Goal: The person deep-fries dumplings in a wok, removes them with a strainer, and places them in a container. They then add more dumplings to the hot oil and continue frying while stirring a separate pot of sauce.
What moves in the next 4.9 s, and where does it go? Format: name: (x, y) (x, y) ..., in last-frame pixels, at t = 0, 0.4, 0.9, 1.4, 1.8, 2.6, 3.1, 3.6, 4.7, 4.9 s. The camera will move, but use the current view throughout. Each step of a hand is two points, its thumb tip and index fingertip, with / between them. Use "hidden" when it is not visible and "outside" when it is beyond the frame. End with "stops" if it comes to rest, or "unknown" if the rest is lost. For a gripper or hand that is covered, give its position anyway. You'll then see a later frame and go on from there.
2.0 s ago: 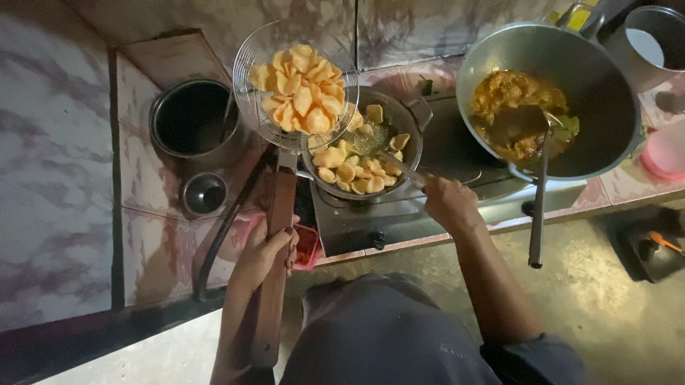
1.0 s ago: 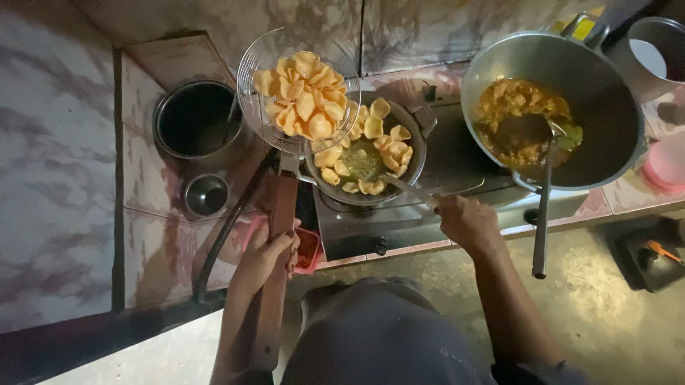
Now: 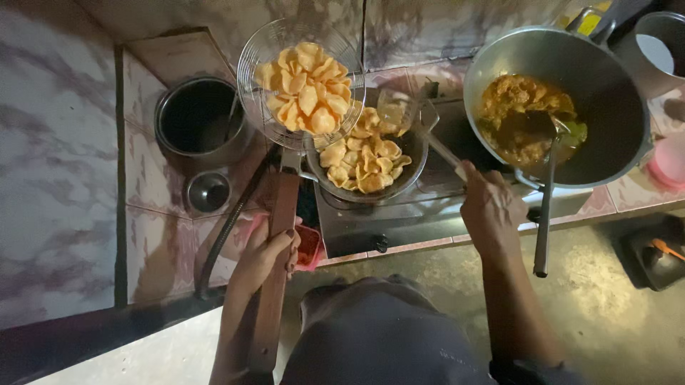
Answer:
wire strainer with wooden handle: (291, 159) (291, 158) (288, 158) (291, 159) (293, 160) (292, 160) (298, 160) (296, 160) (303, 169) (304, 171)
slotted metal spatula with white handle: (430, 140) (380, 148) (395, 163) (440, 142) (416, 167) (403, 177) (403, 165) (377, 183) (420, 180) (421, 190)
batch of pale orange fried crackers: (305, 88) (305, 86) (300, 87) (303, 88) (307, 88) (306, 87) (314, 88) (313, 87) (325, 97) (328, 100)
batch of golden fried crackers: (363, 156) (363, 155) (368, 154) (372, 155) (366, 157) (362, 162) (366, 158) (376, 156) (378, 159) (380, 162)
right hand: (475, 180)/(467, 165) (418, 161)/(409, 159) (433, 185)/(424, 180) (493, 172)/(475, 155) (449, 193)/(451, 177) (452, 202)/(447, 204) (444, 195)/(436, 182) (425, 209)/(415, 194) (462, 215)/(448, 196) (478, 230)/(470, 209)

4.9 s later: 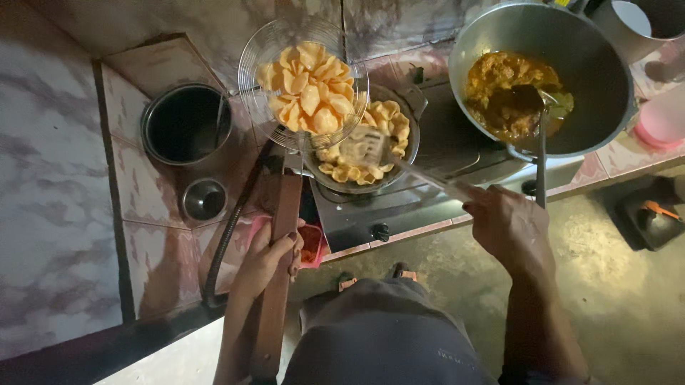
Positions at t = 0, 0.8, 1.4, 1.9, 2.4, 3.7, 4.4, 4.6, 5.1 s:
wire strainer with wooden handle: (293, 163) (296, 166) (355, 154) (648, 117) outside outside outside outside outside
slotted metal spatula with white handle: (412, 171) (385, 179) (396, 178) stops
batch of pale orange fried crackers: (309, 89) (314, 102) (336, 68) (546, 31) (647, 74) (640, 102) (638, 118) stops
batch of golden fried crackers: (368, 147) (375, 145) (354, 130) stops
left hand: (291, 235)/(301, 223) (287, 237)/(301, 228) (346, 227)/(356, 214) (600, 183)/(606, 180) outside/(684, 171) outside outside outside outside
right hand: (472, 204)/(462, 185) (408, 213)/(410, 176) (474, 242)/(470, 201) outside outside outside outside outside outside

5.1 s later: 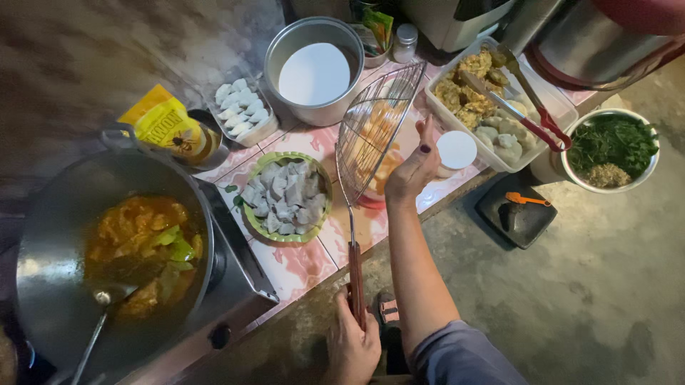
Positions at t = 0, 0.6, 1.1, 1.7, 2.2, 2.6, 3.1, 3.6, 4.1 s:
wire strainer with wooden handle: (352, 222) (347, 226) (339, 211) (180, 264) outside outside outside outside outside
long metal ladle: (90, 346) (90, 346) (90, 346) (90, 346) (90, 346) (123, 370) (164, 349) (189, 355) (165, 297)
left hand: (367, 314)/(349, 286) (359, 316)/(338, 288) (357, 296)/(333, 272) (240, 338)/(227, 319) outside outside outside outside outside
right hand: (426, 146)/(432, 117) (432, 146)/(434, 118) (416, 146)/(418, 120) (320, 205)/(309, 188) outside (106, 379)/(113, 371) (152, 377)/(160, 371) outside/(198, 368) (155, 313)/(160, 298)

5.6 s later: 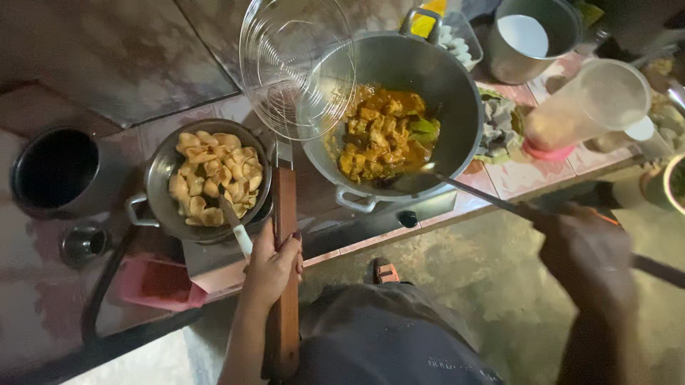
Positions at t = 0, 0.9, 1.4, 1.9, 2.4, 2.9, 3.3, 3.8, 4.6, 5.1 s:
wire strainer with wooden handle: (284, 154) (283, 156) (289, 165) (279, 161) (283, 160) (277, 157) (274, 155) (274, 157) (273, 155) (273, 165)
long metal ladle: (531, 214) (522, 120) (476, 116) (487, 136) (522, 208) (488, 199) (504, 166) (488, 131) (458, 163) (458, 215)
left hand: (299, 236)/(297, 231) (301, 240)/(299, 235) (316, 245)/(314, 236) (297, 239)/(295, 238) (287, 239)/(288, 229) (281, 240)/(281, 221) (283, 237)/(283, 225) (290, 240)/(288, 227) (291, 236)/(290, 230) (284, 246)/(284, 238)
right hand: (552, 232)/(534, 222) (508, 123)/(508, 120) (468, 115)/(462, 112) (488, 141)/(471, 134) (533, 222)/(507, 201) (496, 214)/(477, 191) (510, 181)/(494, 162) (473, 126)/(477, 121) (451, 174)/(445, 149) (462, 229)/(452, 195)

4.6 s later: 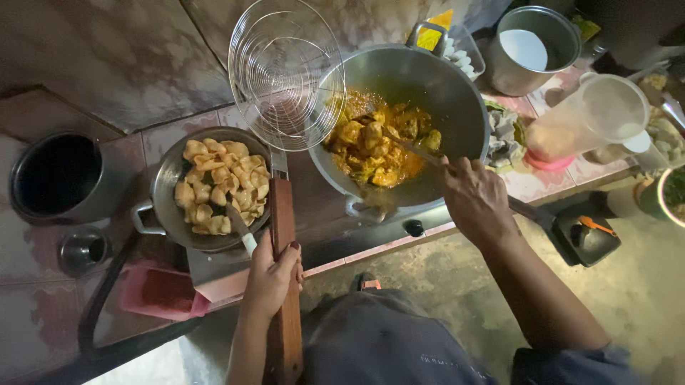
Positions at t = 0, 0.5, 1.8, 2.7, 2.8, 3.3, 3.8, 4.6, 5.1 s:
wire strainer with wooden handle: (278, 165) (279, 174) (278, 181) (147, 232) (122, 241) (125, 247) (142, 245) (150, 251) (160, 264)
slotted metal spatula with white handle: (239, 222) (239, 222) (239, 222) (239, 222) (239, 222) (242, 236) (244, 228) (264, 260) (280, 220)
long metal ladle: (460, 171) (462, 223) (454, 198) (407, 224) (383, 230) (385, 244) stops
batch of golden fried crackers: (223, 184) (223, 184) (223, 184) (223, 184) (223, 184) (225, 196) (215, 208) (225, 206) (224, 198)
left hand: (296, 245)/(294, 239) (289, 254)/(289, 247) (295, 262)/(293, 260) (159, 319)/(164, 290) (136, 335)/(141, 308) (139, 316)/(112, 290) (154, 307)/(130, 280) (143, 327)/(146, 297) (154, 317)/(161, 321)
right hand: (453, 182)/(446, 158) (465, 237)/(455, 203) (469, 219)/(455, 195) (423, 230)/(423, 206) (392, 230)/(386, 207) (268, 271)/(260, 243) (284, 266)/(276, 249) (314, 284)/(295, 265) (305, 260)/(297, 240)

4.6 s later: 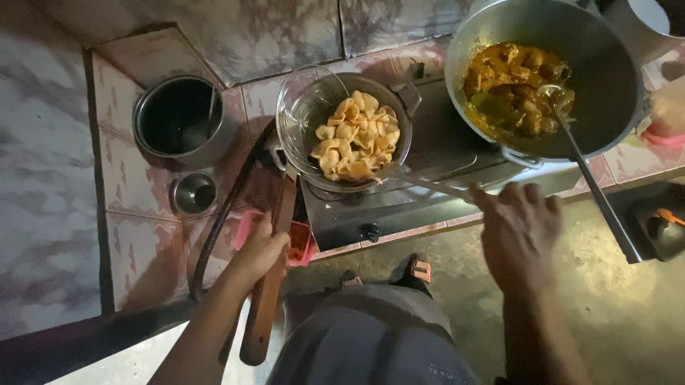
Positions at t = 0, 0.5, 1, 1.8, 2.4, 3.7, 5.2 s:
wire strainer with wooden handle: (292, 169) (313, 178) (327, 182) (314, 177) (310, 177) (326, 188) (318, 192)
slotted metal spatula with white handle: (426, 183) (429, 151) (401, 161) (413, 144) (418, 172) (408, 126) (390, 116)
batch of golden fried crackers: (358, 137) (355, 130) (355, 130) (349, 130) (348, 131) (348, 129) (334, 129)
left hand: (285, 239)/(282, 214) (304, 228)/(309, 233) (322, 228)/(329, 241) (306, 233)/(311, 226) (302, 237)/(306, 231) (311, 248)/(324, 237) (316, 257)/(326, 240)
right hand: (502, 203)/(475, 185) (464, 189)/(455, 169) (407, 209)/(416, 181) (462, 190)/(444, 166) (495, 212)/(459, 189) (435, 183)/(439, 158) (421, 149)/(414, 129)

